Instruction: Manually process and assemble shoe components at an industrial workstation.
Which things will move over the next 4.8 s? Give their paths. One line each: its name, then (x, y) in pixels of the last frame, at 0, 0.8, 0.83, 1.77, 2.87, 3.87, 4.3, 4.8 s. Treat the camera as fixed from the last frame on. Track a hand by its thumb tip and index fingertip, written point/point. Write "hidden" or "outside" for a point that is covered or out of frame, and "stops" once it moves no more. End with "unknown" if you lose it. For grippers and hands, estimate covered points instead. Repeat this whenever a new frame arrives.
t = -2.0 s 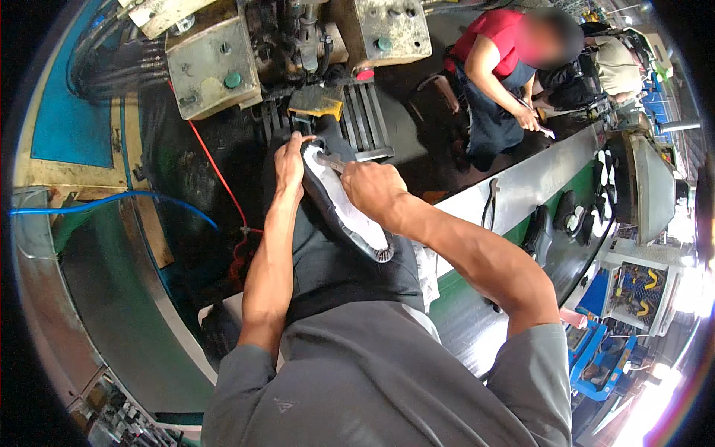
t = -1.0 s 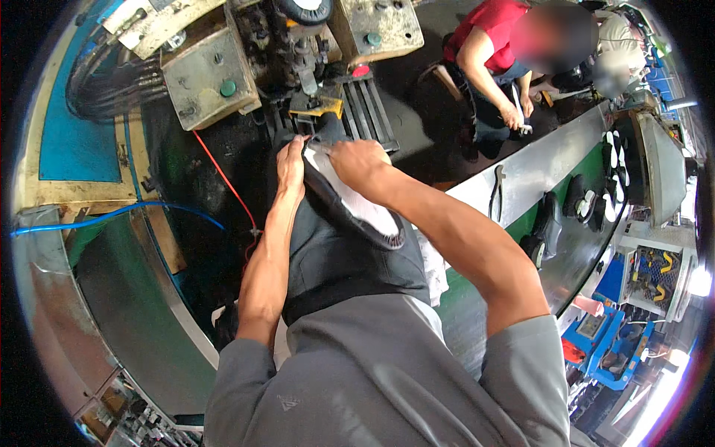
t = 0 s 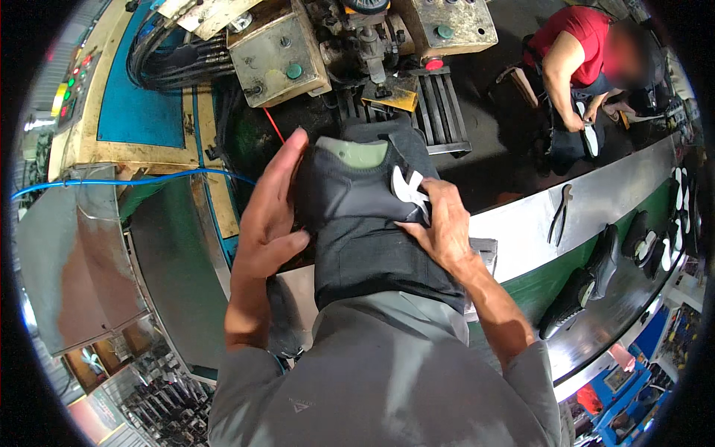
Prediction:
black shoe with white insole: (360, 182) (383, 188) (386, 192) (395, 216) (415, 222) (498, 228) (490, 233) (489, 237)
silver lasting pliers: (411, 192) (428, 201) (429, 205) (427, 142) (442, 149) (545, 205) (566, 247) (555, 226)
left hand: (309, 214)/(307, 150) (368, 174)/(351, 100) (373, 171)/(352, 99) (386, 168)/(403, 150) (424, 167)/(433, 142) (501, 232)/(504, 202) (498, 239)/(497, 217) (495, 238)/(495, 213)
right hand: (404, 227)/(421, 183) (405, 245)/(432, 205) (402, 251)/(429, 214) (403, 164)/(416, 156) (427, 176)/(434, 151) (544, 209)/(537, 203) (554, 241)/(542, 246) (555, 230)/(534, 238)

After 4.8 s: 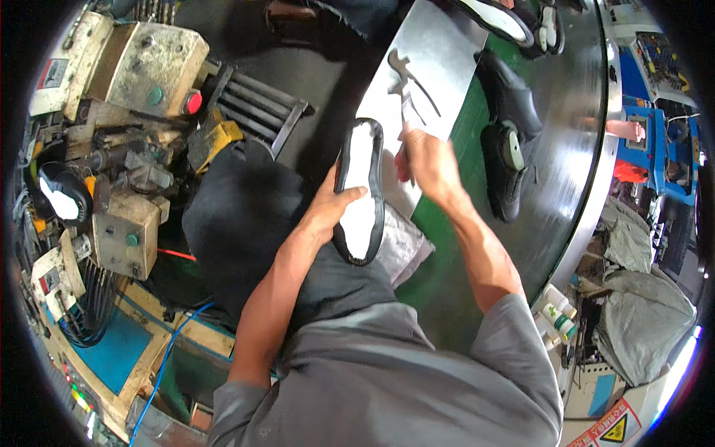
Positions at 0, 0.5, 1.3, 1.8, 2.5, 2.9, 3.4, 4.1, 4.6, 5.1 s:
black shoe with white insole: (360, 190) (361, 191) (352, 185) (305, 220) (427, 276) (464, 251) (456, 246) (434, 229) (391, 229) (368, 236)
silver lasting pliers: (409, 117) (382, 135) (404, 168) (388, 167) (363, 166) stops
glue bottle with yellowish cap: (560, 302) (560, 302) (560, 302) (560, 302) (560, 302) (560, 302) (564, 279) (549, 195) (519, 143) (472, 136)
left hand: (362, 191)/(348, 161) (364, 191)/(352, 160) (358, 200)/(329, 157) (322, 273)/(275, 201) (418, 297)/(436, 237) (436, 270)/(466, 241) (428, 268)/(459, 239) (431, 252)/(422, 189) (394, 256)/(369, 184) (367, 263)/(348, 187)
right hand: (406, 128)/(398, 151) (406, 137)/(398, 158) (406, 177)/(418, 181) (329, 157)/(331, 147) (500, 292)/(502, 294) (548, 302)/(548, 314) (557, 275)/(566, 281) (533, 198)/(564, 169) (521, 136)/(491, 97) (498, 120)/(445, 85)

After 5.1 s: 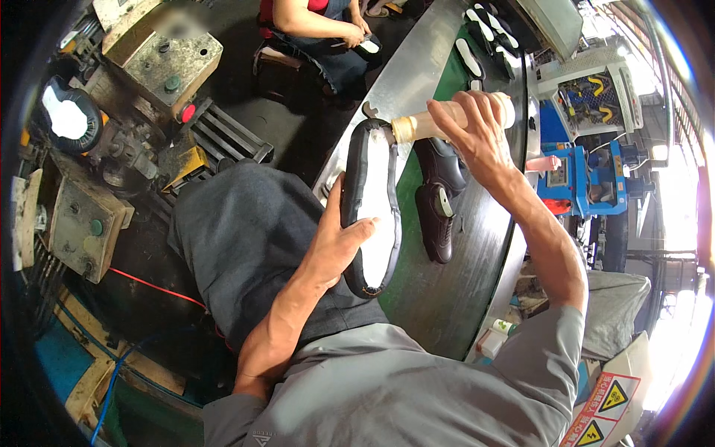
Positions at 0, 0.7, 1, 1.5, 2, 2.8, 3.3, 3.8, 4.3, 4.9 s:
black shoe with white insole: (372, 207) (369, 202) (367, 200) (356, 200) (349, 198) (355, 207) (392, 221) (353, 209) (327, 211) (299, 228)
glue bottle with yellowish cap: (451, 120) (441, 117) (422, 129) (446, 115) (421, 115) (428, 137) (491, 253) (492, 320) (513, 316) hidden
left hand: (376, 222)/(353, 175) (372, 218)/(348, 172) (367, 222)/(343, 169) (358, 220)/(337, 169) (355, 220)/(325, 169) (351, 221)/(335, 178) (381, 226)/(380, 206) (352, 213)/(341, 191) (322, 220)/(307, 196) (304, 250)/(280, 207)
right hand: (454, 128)/(431, 104) (446, 135)/(430, 95) (405, 145)/(420, 115) (426, 125)/(436, 105) (424, 134)/(412, 94) (412, 153)/(421, 117) (471, 248)/(479, 248) (492, 314)/(495, 323) (468, 289)/(475, 282) (341, 190)/(316, 151)

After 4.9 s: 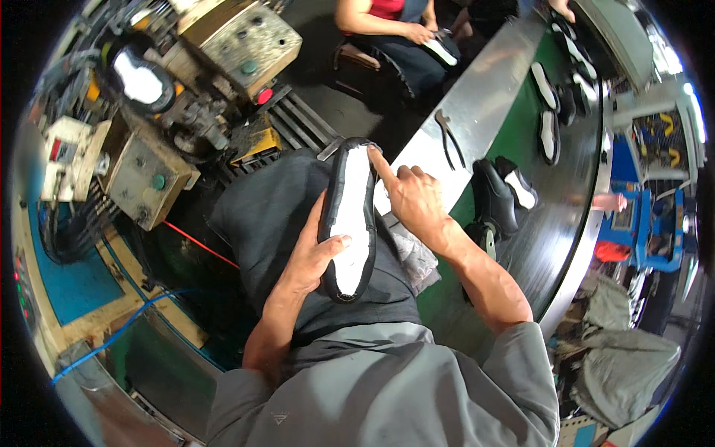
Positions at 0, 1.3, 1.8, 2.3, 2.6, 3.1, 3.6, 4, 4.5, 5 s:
black shoe with white insole: (350, 218) (326, 234) (317, 225) (259, 258) (222, 346) (313, 431) (347, 423) hidden hidden hidden
black shoe with white insole: (481, 241) (481, 241) (481, 241) (481, 241) (481, 241) (481, 241) (481, 241) (481, 241) (462, 272) (488, 231)
left hand: (348, 239)/(336, 195) (324, 262)/(306, 215) (319, 255)/(291, 211) (259, 275)/(238, 253) (220, 351)/(210, 351) (307, 430)/(306, 437) (335, 427)/(328, 439) (198, 289)/(187, 274) (305, 222)/(312, 205) (383, 215)/(387, 183)
right hand: (398, 190)/(378, 147) (328, 160)/(330, 141) (353, 208)/(326, 159) (293, 237)/(240, 224) (270, 274)/(237, 285) (265, 244)/(243, 249) (265, 249)/(226, 242) (439, 188)/(437, 155) (452, 293)/(484, 284) (482, 225)/(480, 224)

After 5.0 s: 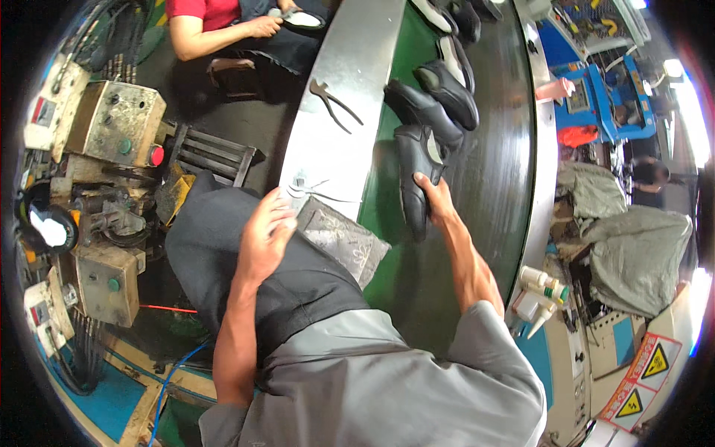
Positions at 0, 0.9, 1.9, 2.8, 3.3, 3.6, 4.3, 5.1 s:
black shoe with white insole: (418, 177) (210, 300) (223, 282) (207, 268) (212, 281) (195, 263) (37, 235) (43, 238)
black shoe with white insole: (48, 229) (48, 229) (48, 229) (48, 229) (48, 229) (48, 229) (77, 350) (166, 374)
left hand: (280, 229)/(269, 195) (169, 259)/(165, 248) (186, 248)/(180, 232) (174, 241)/(174, 240) (185, 278)/(184, 263) (120, 279)/(120, 265) (94, 364)/(99, 318) (183, 375)/(183, 345)
right hand: (404, 176)/(407, 172) (195, 261)/(189, 225) (201, 233)/(196, 223) (281, 291)/(237, 290) (287, 290)/(246, 300) (263, 288)/(221, 284) (77, 239)/(50, 241) (75, 248)/(50, 244)

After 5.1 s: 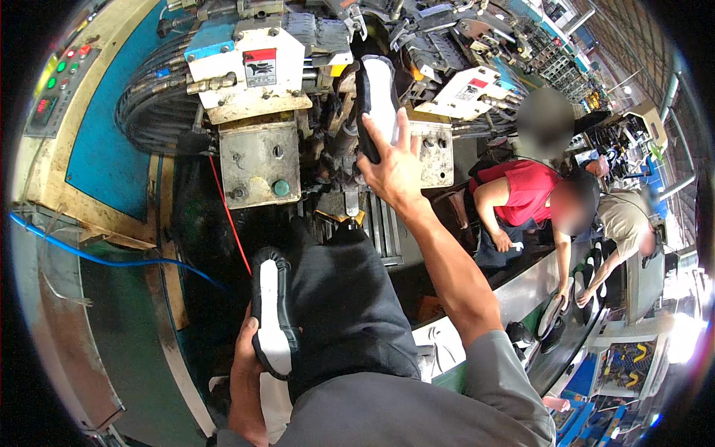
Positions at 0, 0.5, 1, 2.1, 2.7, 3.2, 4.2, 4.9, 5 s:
black shoe with white insole: (378, 106) (376, 108) (364, 60) (381, 56) (381, 56) (381, 56) hidden hidden hidden
black shoe with white insole: (273, 313) (306, 299) (322, 280) (112, 303) (111, 293) stops
black shoe with white insole: (520, 339) (520, 339) (520, 339) (520, 339) (520, 339) (530, 376) (417, 337) (408, 347) (403, 347)
left hand: (252, 315)/(270, 297) (283, 305)/(298, 289) (305, 286)/(305, 273) (152, 306)/(135, 299) (287, 288)/(288, 278) (392, 302)/(394, 291) (375, 318)/(376, 297) (400, 310)/(404, 288) (399, 309)/(405, 285)
right hand: (363, 158)/(366, 116) (363, 159)/(365, 116) (353, 86)/(357, 50) (419, 317)/(415, 308) (467, 406)/(479, 406) (474, 366)/(485, 359) (407, 336)/(401, 324) (401, 323)/(418, 287) (397, 324)/(413, 288)

